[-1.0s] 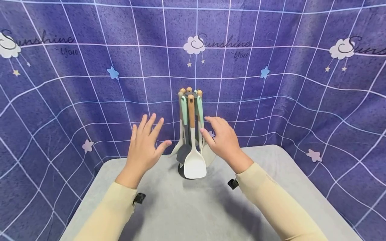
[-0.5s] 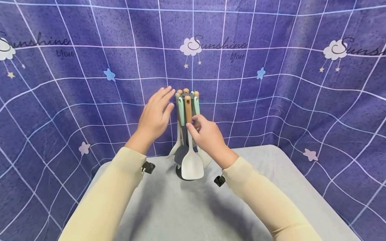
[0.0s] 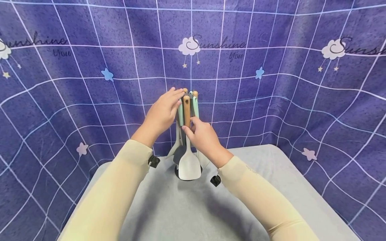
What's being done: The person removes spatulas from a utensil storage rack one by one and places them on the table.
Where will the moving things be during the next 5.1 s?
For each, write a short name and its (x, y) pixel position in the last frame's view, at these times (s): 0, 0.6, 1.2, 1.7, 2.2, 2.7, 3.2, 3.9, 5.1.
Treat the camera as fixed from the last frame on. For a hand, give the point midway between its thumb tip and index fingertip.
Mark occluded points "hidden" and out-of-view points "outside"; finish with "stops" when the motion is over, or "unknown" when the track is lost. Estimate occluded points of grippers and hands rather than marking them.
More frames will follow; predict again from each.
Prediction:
white spatula with wooden handle: (188, 141) (188, 141) (187, 140) (189, 140) (191, 138) (204, 128) (227, 117) (251, 116) (280, 156)
right hand: (181, 124) (181, 124) (181, 123) (181, 124) (184, 122) (197, 110) (224, 98) (247, 96) (268, 142)

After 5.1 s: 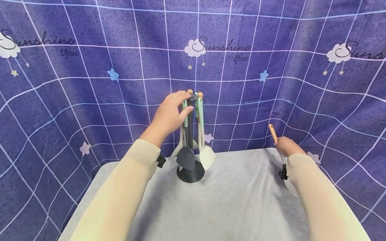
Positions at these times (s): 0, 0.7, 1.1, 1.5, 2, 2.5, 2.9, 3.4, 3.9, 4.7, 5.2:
white spatula with wooden handle: (283, 159) (281, 168) (280, 173) (279, 174) (282, 176) (285, 178) (289, 180) stops
cream spatula with mint handle: (203, 136) (203, 136) (203, 136) (203, 136) (203, 136) (203, 136) (203, 136) (202, 136) (202, 137) (196, 140) (189, 141)
white spatula with wooden handle: (200, 131) (200, 131) (200, 131) (200, 131) (200, 131) (200, 131) (200, 131) hidden hidden (197, 134) (192, 137)
left hand: (187, 102) (187, 102) (187, 102) (187, 102) (188, 102) (189, 99) (183, 95) (182, 97) (181, 96) (176, 97) (173, 96)

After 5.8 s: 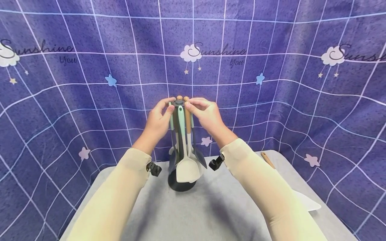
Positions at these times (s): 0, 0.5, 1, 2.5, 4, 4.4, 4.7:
cream spatula with mint handle: (184, 145) (185, 146) (185, 145) (184, 145) (183, 146) (186, 142) (196, 135)
right hand: (182, 103) (183, 103) (189, 109) (178, 130) (176, 131) (181, 126) (190, 116)

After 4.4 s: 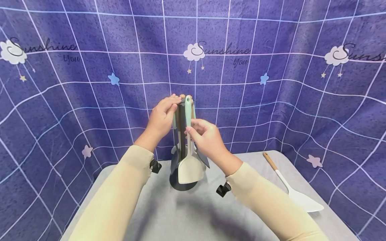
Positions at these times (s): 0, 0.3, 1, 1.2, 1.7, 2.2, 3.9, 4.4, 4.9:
cream spatula with mint handle: (189, 141) (198, 134) (225, 124) (233, 125) (248, 136) (259, 153) (263, 179) stops
right hand: (183, 125) (193, 115) (222, 107) (230, 108) (245, 117) (252, 133) (256, 167) unknown

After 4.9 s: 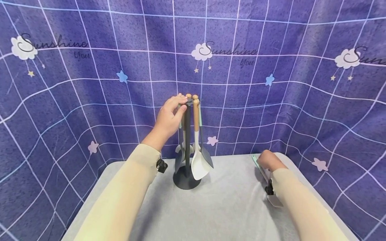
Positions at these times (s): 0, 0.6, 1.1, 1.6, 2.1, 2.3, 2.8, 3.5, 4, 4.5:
right hand: (257, 162) (220, 120) (201, 96) (196, 95) (194, 97) (193, 97) (193, 98) (193, 99) (193, 101) (195, 104)

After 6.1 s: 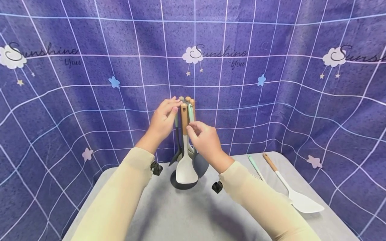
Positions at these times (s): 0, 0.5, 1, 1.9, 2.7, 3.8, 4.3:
white spatula with wooden handle: (186, 145) (185, 146) (185, 146) (183, 146) (187, 149) (233, 142) (241, 160)
right hand: (184, 126) (180, 130) (180, 130) (179, 130) (183, 131) (229, 122) (234, 141)

